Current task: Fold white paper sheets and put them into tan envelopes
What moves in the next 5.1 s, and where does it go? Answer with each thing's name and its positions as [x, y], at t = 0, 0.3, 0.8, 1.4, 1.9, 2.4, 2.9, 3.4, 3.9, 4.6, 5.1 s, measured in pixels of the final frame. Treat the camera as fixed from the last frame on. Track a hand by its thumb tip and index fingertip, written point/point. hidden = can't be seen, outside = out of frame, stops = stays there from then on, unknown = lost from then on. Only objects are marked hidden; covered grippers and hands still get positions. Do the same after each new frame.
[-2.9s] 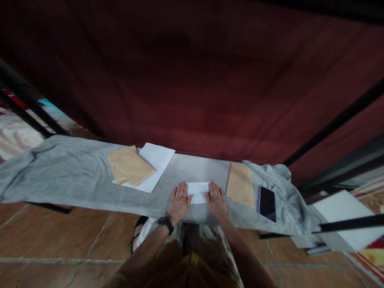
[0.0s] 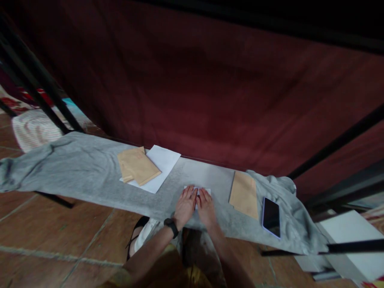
left hand: [191, 199]/[196, 191] [194, 201]/[190, 189] [193, 202]/[190, 190] [192, 207]/[193, 195] [192, 209]/[191, 196] [201, 209]/[203, 197] [193, 198]/[194, 188] [190, 198]/[192, 188] [190, 195]/[189, 187] [192, 196]/[191, 194] [184, 203]/[193, 202]
right hand: [201, 199]/[200, 191] [201, 202]/[204, 192] [203, 204]/[207, 193] [197, 202]/[198, 193] [203, 210]/[204, 198] [205, 212]/[203, 201] [204, 209]/[205, 197] [197, 201]/[200, 191] [210, 203]/[212, 194] [215, 203]/[214, 195] [216, 201]/[214, 192]

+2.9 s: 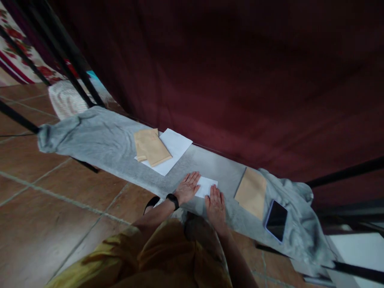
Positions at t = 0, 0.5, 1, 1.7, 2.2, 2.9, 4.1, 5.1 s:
folded white paper sheet: [205, 187] [204, 186] [205, 187] [204, 190] [200, 183] [197, 184] stops
left hand: [199, 186]/[201, 177] [196, 186]/[200, 176] [196, 183]/[197, 174] [198, 184]/[198, 182] [190, 190]/[199, 190] [198, 189]/[199, 180] [202, 195]/[203, 184] [202, 199]/[206, 189]
right hand: [209, 198]/[211, 188] [203, 189]/[207, 181] [215, 194]/[219, 186] [220, 195]/[221, 187] [221, 193]/[221, 184] [197, 189]/[199, 180] [207, 192]/[211, 183] [206, 196]/[209, 186]

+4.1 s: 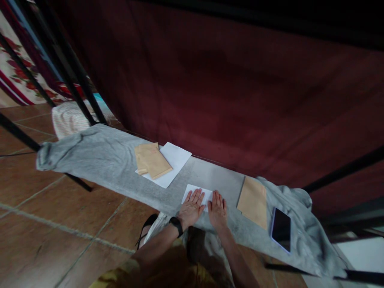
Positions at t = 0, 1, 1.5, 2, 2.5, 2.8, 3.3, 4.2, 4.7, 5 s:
folded white paper sheet: [197, 198] [198, 198] [197, 200] [200, 198] [200, 199] [200, 198] [206, 189] [203, 197] stops
left hand: [204, 207]/[204, 195] [204, 211]/[207, 200] [205, 217]/[208, 202] [197, 202]/[197, 190] [194, 199]/[193, 187] [193, 199]/[192, 186] [192, 193]/[198, 192] [204, 206]/[203, 194] [203, 207]/[199, 193] [195, 201]/[193, 189]
right hand: [209, 203]/[212, 193] [209, 208]/[211, 197] [209, 210]/[210, 199] [207, 213]/[207, 201] [210, 197]/[208, 190] [209, 195]/[207, 191] [218, 197]/[210, 194] [206, 205]/[210, 195] [211, 209]/[215, 197] [210, 209]/[215, 197]

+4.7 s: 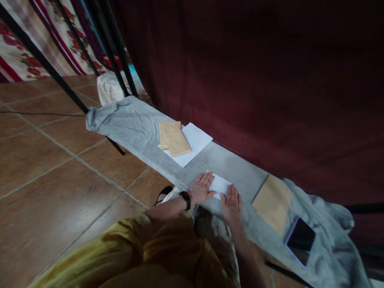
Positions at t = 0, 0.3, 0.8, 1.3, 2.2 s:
left hand: [215, 193]/[213, 178] [209, 184]/[208, 173] [218, 197]/[220, 183] [217, 198]/[219, 184] [208, 191]/[216, 189]
right hand: [223, 196]/[230, 187] [223, 196]/[230, 186] [224, 196]/[230, 186] [224, 197]/[230, 187] [231, 201]/[230, 192]

